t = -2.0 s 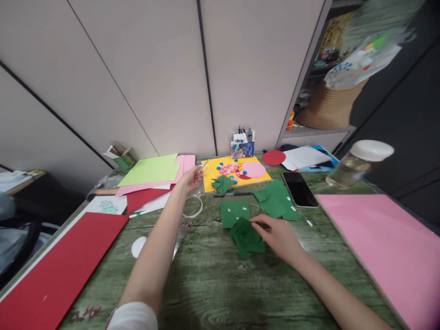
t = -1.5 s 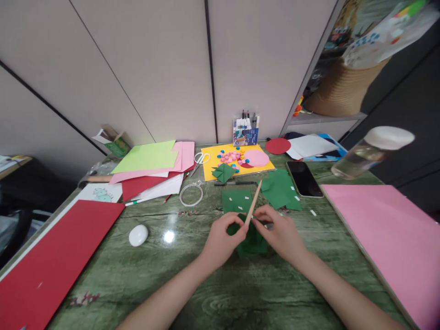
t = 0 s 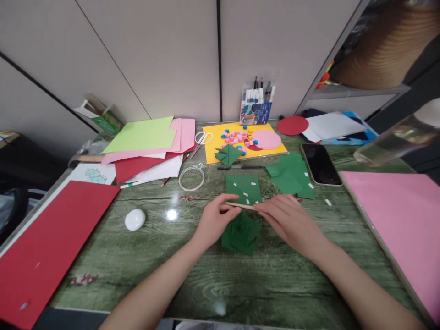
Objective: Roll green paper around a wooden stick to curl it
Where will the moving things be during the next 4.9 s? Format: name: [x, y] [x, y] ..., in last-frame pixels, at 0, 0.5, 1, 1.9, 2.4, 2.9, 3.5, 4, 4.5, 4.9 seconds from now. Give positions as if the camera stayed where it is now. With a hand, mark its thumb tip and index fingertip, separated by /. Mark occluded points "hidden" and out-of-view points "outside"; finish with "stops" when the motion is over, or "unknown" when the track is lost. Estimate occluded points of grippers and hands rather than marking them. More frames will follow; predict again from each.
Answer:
wooden stick: [245, 207] [242, 208] [248, 211] [253, 211] [253, 210] [252, 212] [254, 212] [253, 206] [266, 182] [264, 199]
green folded paper flower: [241, 232] [240, 229] [242, 228] [245, 222] [245, 230] [248, 232] [244, 228] [243, 226] [243, 222] [249, 225]
left hand: [240, 209]/[238, 199] [240, 209]/[239, 206] [237, 208]/[239, 209] [239, 211]/[239, 208] [239, 213]/[239, 210] [241, 218]/[239, 214] [237, 215]/[239, 210] [234, 216]/[239, 202] [234, 213]/[237, 205] [240, 216]/[242, 208]
right hand: [265, 214]/[256, 211] [262, 218]/[254, 213] [262, 217]/[252, 213] [261, 218]/[257, 210] [263, 214]/[260, 212] [260, 214]/[260, 213] [258, 217]/[254, 208] [263, 211]/[259, 205] [274, 199]/[273, 200] [261, 209]/[265, 215]

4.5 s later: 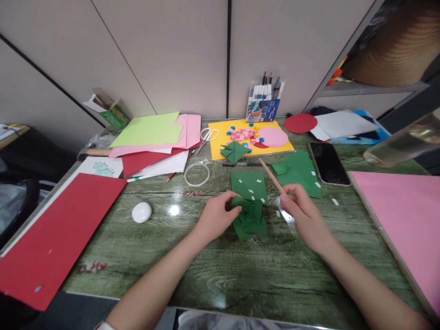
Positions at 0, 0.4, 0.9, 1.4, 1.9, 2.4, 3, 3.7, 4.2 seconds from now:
wooden stick: [273, 179] [271, 196] [271, 198] [269, 201] [259, 198] [254, 204] [256, 206] [264, 210] [262, 209]
green folded paper flower: [249, 218] [255, 221] [257, 222] [256, 224] [248, 224] [247, 225] [250, 226] [252, 224] [252, 228]
left hand: [240, 209]/[243, 201] [245, 212]/[247, 204] [246, 206]/[241, 213] [244, 203]/[244, 197] [247, 207]/[246, 208] [240, 204]/[234, 199] [244, 205]/[249, 202] [248, 209]/[248, 207] [247, 210]/[247, 208]
right hand: [282, 197]/[280, 197] [267, 206]/[271, 212] [266, 207]/[272, 213] [265, 211]/[269, 217] [277, 209]/[271, 204] [267, 215]/[262, 209] [268, 215]/[261, 211] [271, 216]/[268, 211] [271, 214]/[266, 211]

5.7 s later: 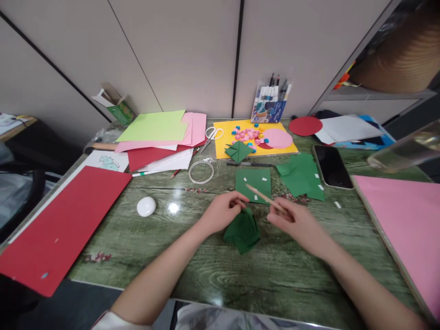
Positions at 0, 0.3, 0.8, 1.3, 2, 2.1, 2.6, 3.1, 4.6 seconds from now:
wooden stick: [266, 199] [262, 215] [280, 204] [277, 192] [269, 197] [264, 194] [258, 201] [259, 200] [264, 208]
green folded paper flower: [241, 231] [246, 248] [248, 248] [252, 217] [257, 226] [255, 224] [249, 221] [248, 218] [254, 220]
left hand: [241, 207]/[250, 203] [243, 206]/[250, 204] [251, 240]/[268, 222] [245, 211]/[248, 205] [255, 212]/[255, 211] [253, 208]/[251, 208] [250, 200]/[247, 204] [248, 197]/[243, 202] [249, 207]/[252, 204]
right hand: [267, 215]/[275, 221] [265, 224]/[274, 233] [271, 214]/[290, 225] [268, 209]/[270, 208] [276, 206]/[268, 208] [279, 204]/[272, 207] [274, 212]/[271, 211] [276, 210]/[272, 210] [274, 216]/[273, 213]

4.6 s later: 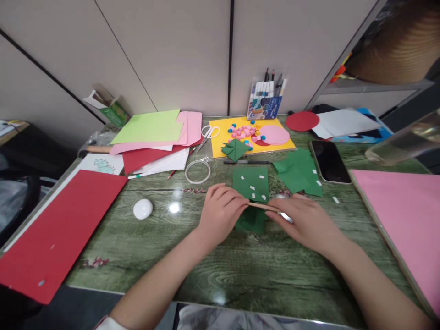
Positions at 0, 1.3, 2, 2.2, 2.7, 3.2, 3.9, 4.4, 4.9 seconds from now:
wooden stick: [261, 206] [262, 203] [260, 204] [261, 206] [262, 205] [264, 197] [277, 206] [271, 210] [271, 215]
left hand: [245, 206]/[248, 203] [245, 203]/[247, 201] [247, 207]/[246, 206] [248, 209]/[246, 208] [246, 207]/[246, 206] [243, 205]/[241, 204] [246, 207]/[241, 205] [247, 208]/[248, 210] [256, 217]/[257, 206]
right hand: [271, 214]/[270, 211] [275, 208]/[273, 204] [272, 207]/[273, 204] [270, 207]/[274, 205] [270, 210]/[270, 204] [281, 197]/[281, 194] [264, 205]/[267, 208] [263, 212]/[262, 213] [261, 216]/[263, 220]

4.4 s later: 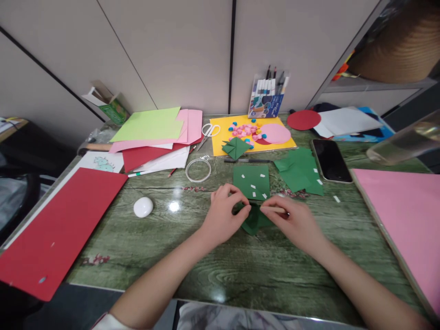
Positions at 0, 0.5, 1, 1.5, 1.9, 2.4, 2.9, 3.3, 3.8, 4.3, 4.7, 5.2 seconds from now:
wooden stick: [272, 209] [272, 214] [256, 194] [255, 199] [257, 202] [259, 204] [263, 207] [264, 207] [265, 205] [265, 205] [263, 204] [261, 204]
left hand: [248, 207]/[249, 208] [257, 216]/[258, 205] [247, 199]/[244, 201] [245, 196]/[242, 200] [244, 199]/[247, 201] [242, 206]/[251, 204] [245, 205]/[250, 205] [247, 206]/[250, 204] [247, 204]/[248, 201] [247, 204]/[251, 200] [246, 204]/[248, 200] [246, 205]/[247, 204]
right hand: [264, 210]/[263, 212] [262, 215]/[264, 219] [271, 205]/[268, 204] [268, 209]/[264, 206] [270, 211]/[268, 212] [272, 212]/[268, 215] [274, 213]/[272, 209] [274, 213]/[271, 211] [271, 213]/[270, 207] [273, 211]/[269, 209] stops

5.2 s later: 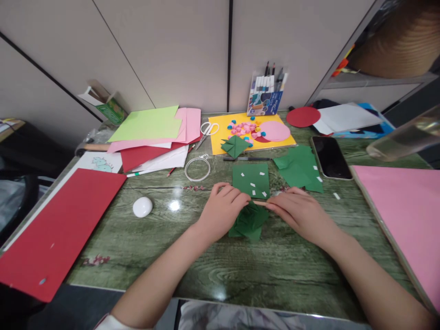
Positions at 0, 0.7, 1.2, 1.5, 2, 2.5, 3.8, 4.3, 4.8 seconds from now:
wooden stick: [261, 203] [260, 204] [261, 204] [260, 204] [277, 188] [269, 191] [261, 191] [259, 200] [259, 202]
green folded paper flower: [250, 221] [249, 219] [248, 219] [248, 220] [243, 208] [254, 214] [248, 225] [245, 218] [249, 221]
left hand: [246, 203]/[246, 202] [245, 205]/[245, 203] [244, 204]/[245, 203] [244, 204]/[244, 204] [236, 194]/[237, 193] [246, 204]/[245, 194] [251, 204]/[252, 204] [246, 199]/[243, 199] [249, 204]/[248, 200]
right hand: [271, 207]/[269, 209] [271, 208]/[270, 207] [270, 208]/[269, 207] [270, 207]/[272, 210] [276, 201]/[281, 199] [266, 201]/[271, 205] [272, 201]/[269, 200] [273, 207]/[272, 208] [275, 210]/[272, 207]

